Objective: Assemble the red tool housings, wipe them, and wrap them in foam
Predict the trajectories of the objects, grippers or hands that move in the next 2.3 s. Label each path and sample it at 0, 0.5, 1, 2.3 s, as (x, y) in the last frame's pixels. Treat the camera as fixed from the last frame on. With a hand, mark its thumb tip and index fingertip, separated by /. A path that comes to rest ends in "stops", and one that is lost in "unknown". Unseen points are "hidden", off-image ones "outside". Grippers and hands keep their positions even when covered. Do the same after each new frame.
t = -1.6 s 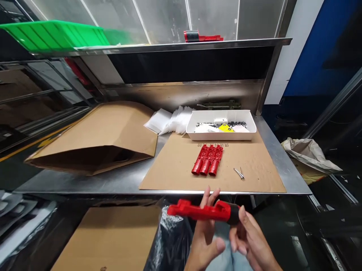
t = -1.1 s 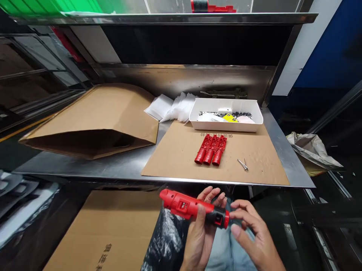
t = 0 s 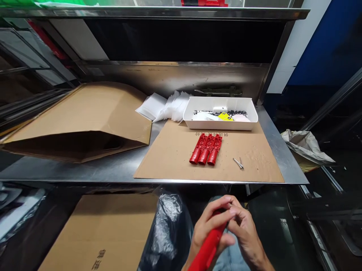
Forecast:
red tool housing with black grip: (210, 245) (189, 212) (199, 213) (193, 204)
small metal tool: (239, 163) (239, 163) (239, 163) (242, 178)
left hand: (230, 239)/(231, 212) (186, 204)/(194, 189) (197, 203)/(204, 189) (184, 208)/(195, 194)
right hand: (225, 217)/(214, 215) (223, 223)/(219, 226) (214, 234)/(208, 227) (240, 170)/(239, 172)

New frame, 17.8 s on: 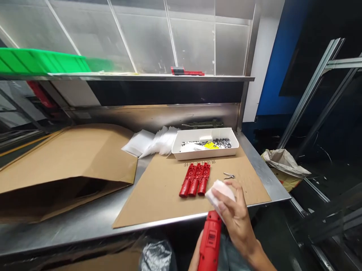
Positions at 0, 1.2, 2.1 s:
right hand: (222, 218)/(211, 207) (220, 204)/(211, 197) (218, 200)/(211, 191)

